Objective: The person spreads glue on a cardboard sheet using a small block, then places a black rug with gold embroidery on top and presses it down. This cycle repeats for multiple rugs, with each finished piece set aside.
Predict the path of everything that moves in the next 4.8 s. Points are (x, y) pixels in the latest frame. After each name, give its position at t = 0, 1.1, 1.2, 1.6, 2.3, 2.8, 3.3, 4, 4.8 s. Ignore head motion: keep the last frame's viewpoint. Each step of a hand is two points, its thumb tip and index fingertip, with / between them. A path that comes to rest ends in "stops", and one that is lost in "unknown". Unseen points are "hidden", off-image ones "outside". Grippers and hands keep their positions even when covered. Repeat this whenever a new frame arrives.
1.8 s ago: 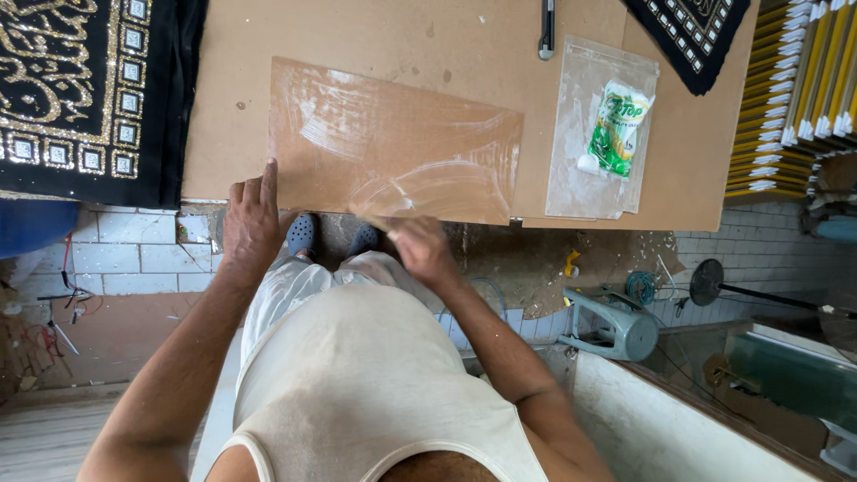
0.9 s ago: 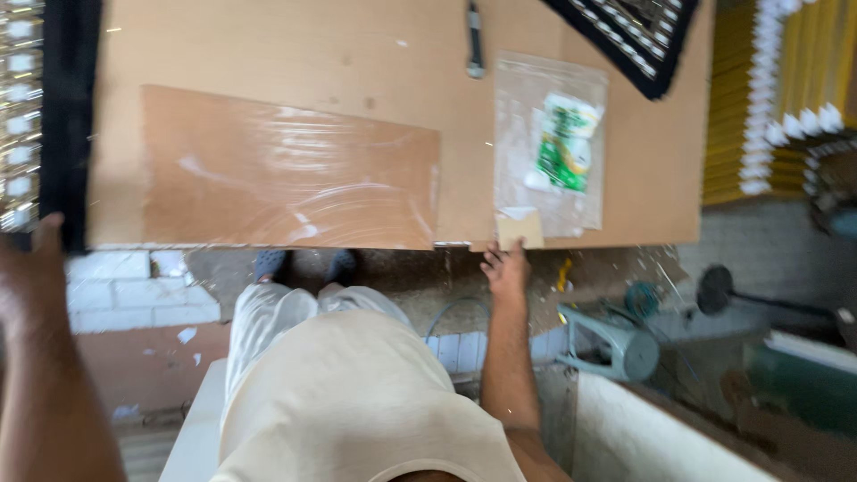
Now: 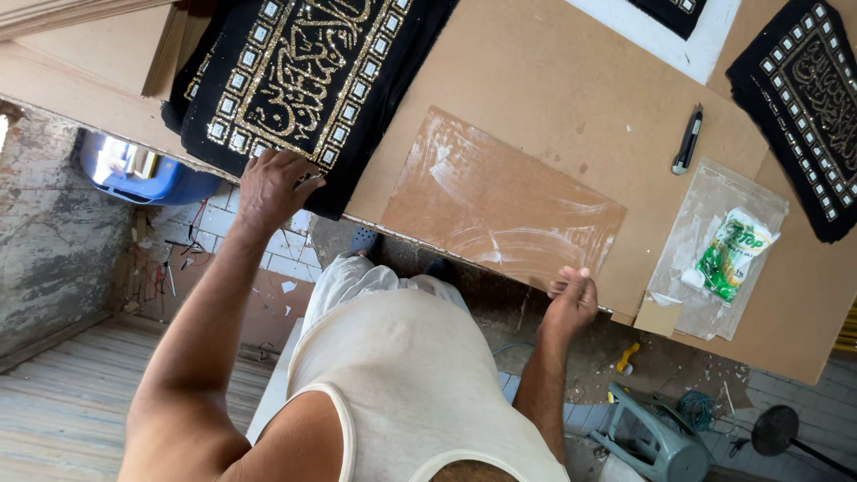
black rug with gold embroidery: (305, 67) (448, 246) (461, 260) (452, 296) (471, 226) (472, 216) (482, 210) (485, 207) (476, 210)
left hand: (322, 184)/(311, 173) (475, 158)/(479, 171) (459, 164)/(462, 167) (385, 295)/(395, 277) (449, 121)/(437, 123) (444, 99)/(436, 91) (437, 96)/(434, 87) (436, 88)/(431, 90) (410, 141)/(403, 140)
right hand: (584, 272)/(566, 272) (594, 359)/(594, 348) (626, 376)/(629, 366) (632, 384)/(639, 378) (636, 228)/(638, 227) (632, 206)/(633, 206) (643, 210)/(648, 207) (638, 216)/(640, 214) (607, 259)/(601, 262)

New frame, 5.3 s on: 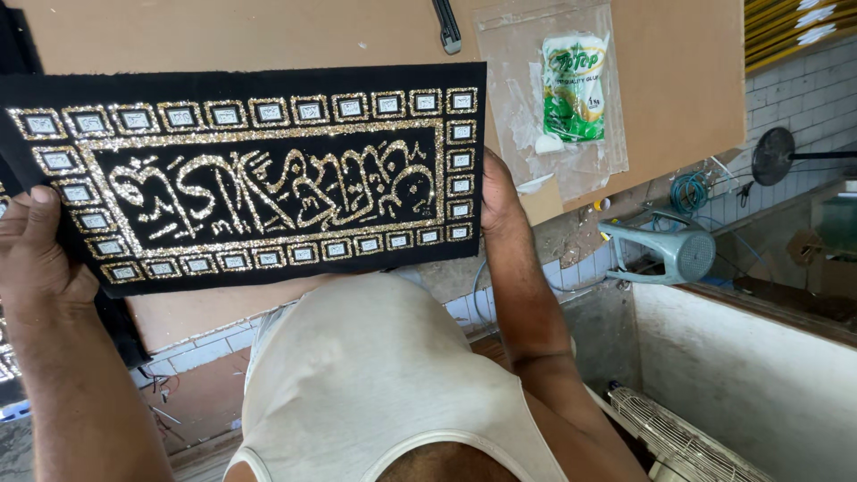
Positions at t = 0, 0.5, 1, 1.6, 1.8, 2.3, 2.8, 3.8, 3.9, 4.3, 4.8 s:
black rug with gold embroidery: (274, 183) (317, 167) (300, 179) (299, 185) (300, 185) (298, 186) (299, 183) (298, 177) (304, 179) (329, 164) outside
left hand: (45, 194)/(66, 197) (53, 163)/(109, 160) (64, 191)/(66, 194) (229, 201)/(163, 167) (287, 189)/(226, 138) (235, 177)/(159, 126) (271, 163)/(204, 115) (191, 238)/(150, 237) (184, 236)/(147, 240) (221, 262)/(221, 243) (286, 238)/(195, 208)
right hand: (468, 145)/(447, 144) (493, 135)/(468, 131) (488, 135)/(486, 140) (391, 178)/(436, 131) (332, 194)/(368, 127) (372, 145)/(414, 89) (331, 166)/(369, 102) (431, 200)/(452, 187) (437, 185)/(456, 178) (442, 163)/(432, 184) outside

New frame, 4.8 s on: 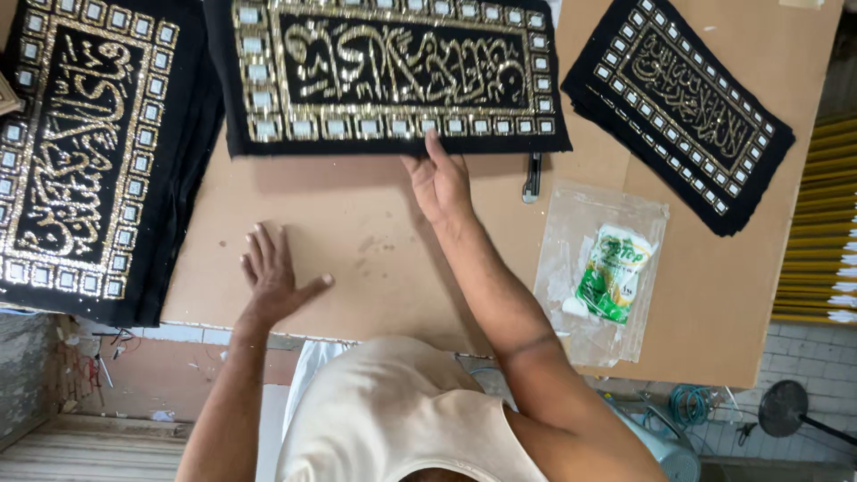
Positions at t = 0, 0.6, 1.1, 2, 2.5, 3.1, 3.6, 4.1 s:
small tan spreader block: (549, 353) (549, 353) (549, 353) (549, 353) (549, 353) (574, 373) (574, 317) (537, 348)
black rug with gold embroidery: (399, 67) outside outside outside hidden hidden hidden hidden
brown cardboard sheet: hidden outside outside hidden hidden (403, 300) (423, 291) (398, 275)
left hand: (330, 281)/(276, 225) (339, 304)/(293, 237) (342, 301)/(296, 233) unknown
right hand: (429, 127)/(422, 119) outside outside (472, 324)/(472, 321) (548, 369)/(559, 385) (572, 381)/(572, 374) (567, 338)/(577, 321) (548, 358)/(544, 345)

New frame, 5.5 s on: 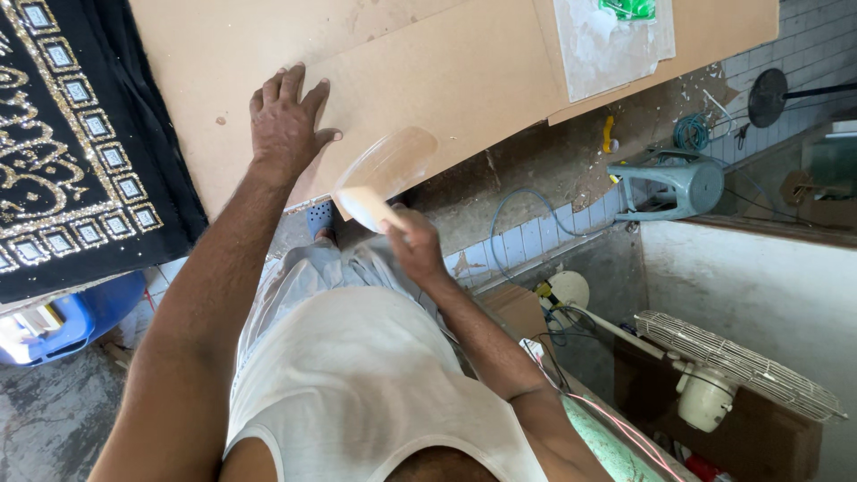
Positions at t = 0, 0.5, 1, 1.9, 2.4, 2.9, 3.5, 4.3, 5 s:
small tan spreader block: (370, 209) (489, 163) (412, 177) (389, 93) (492, 167) (531, 92) (437, 189) (383, 165) (421, 87)
brown cardboard sheet: (428, 100) (348, 95) (349, 77) (312, 62) (344, 53) (379, 110) (388, 105) (418, 96) (404, 83)
left hand: (345, 139)/(328, 75) (340, 176)/(324, 200) (315, 139)/(287, 72) (316, 138)/(288, 71) (372, 165)/(350, 126) (262, 141)/(250, 102) (287, 158)/(254, 92) (320, 143)/(281, 72) (301, 129)/(281, 75)
right hand: (388, 223)/(383, 214) (496, 182)/(492, 168) (422, 203)/(415, 182) (394, 119)/(390, 97) (503, 175)/(497, 167) (551, 100)/(539, 94) (466, 194)/(457, 175) (381, 200)/(379, 182) (421, 117)/(420, 95)

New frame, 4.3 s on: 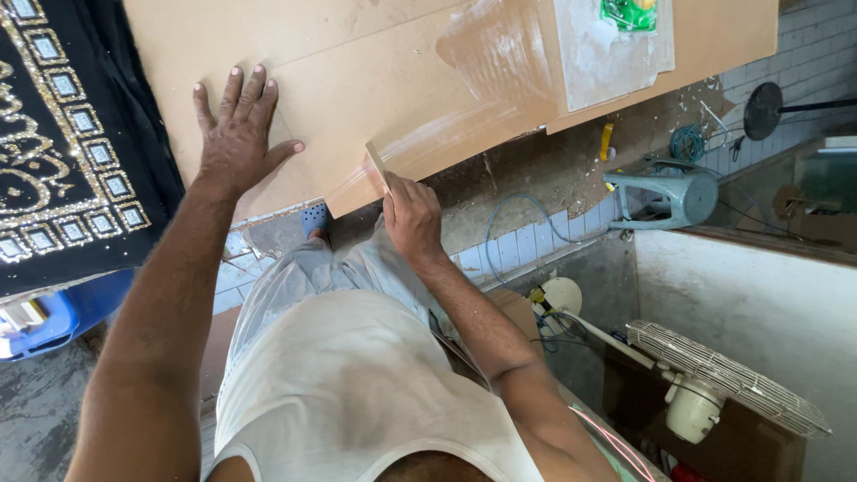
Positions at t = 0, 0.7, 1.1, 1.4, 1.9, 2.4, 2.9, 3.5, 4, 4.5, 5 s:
small tan spreader block: (378, 169) (418, 90) (387, 93) (328, 233) (445, 179) (411, 162) (408, 147) (341, 224) (537, 191) (515, 89) (489, 73)
brown cardboard sheet: (415, 100) (402, 87) (403, 82) (410, 93) (375, 77) (361, 66) (360, 67) (357, 58) (437, 109) (380, 93) (380, 101)
left hand: (314, 145)/(276, 71) (296, 131)/(276, 75) (295, 130)/(275, 74) (295, 131)/(276, 75) (296, 174)/(285, 198) (326, 150)/(313, 97) (319, 140)/(316, 93) (301, 129)/(312, 93) (382, 152)/(356, 106) (329, 184)/(259, 158) (338, 208)/(272, 169)
right hand: (375, 205)/(373, 186) (418, 123)/(417, 100) (390, 124)/(378, 105) (363, 240)/(354, 221) (459, 197)/(452, 185) (419, 190)/(412, 167) (404, 192)/(401, 181) (375, 229)/(370, 217) (545, 199)/(535, 194) (530, 102)/(529, 91) (501, 103)/(499, 95)

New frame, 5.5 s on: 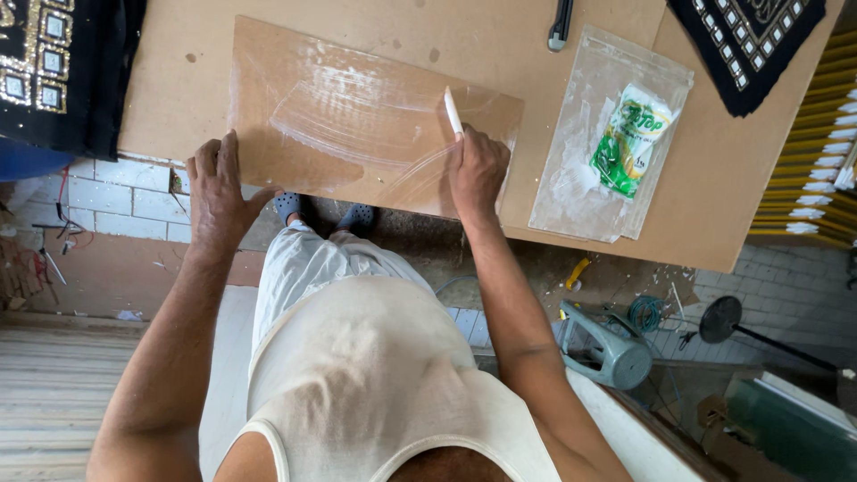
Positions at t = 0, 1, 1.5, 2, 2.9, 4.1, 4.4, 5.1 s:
small tan spreader block: (453, 114) (382, 199) (405, 181) (474, 175) (498, 195) (533, 202) stops
brown cardboard sheet: (372, 125) (374, 124) (375, 124) (380, 128) (378, 126) (361, 109) stops
black rug with gold embroidery: (34, 60) (34, 60) (34, 60) (34, 60) (34, 60) outside outside outside
left hand: (280, 196)/(231, 133) (277, 195)/(229, 133) (280, 192)/(231, 131) (315, 195)/(320, 160) (365, 216)/(373, 181) (142, 95)/(83, 63) (94, 86)/(59, 65) (142, 76)/(109, 46)
right hand: (446, 138)/(448, 134) (392, 224)/(387, 212) (416, 201)/(417, 190) (477, 195)/(470, 190) (505, 206)/(499, 199) (505, 233)/(518, 241) (476, 215)/(485, 218) (147, 142)/(197, 80)

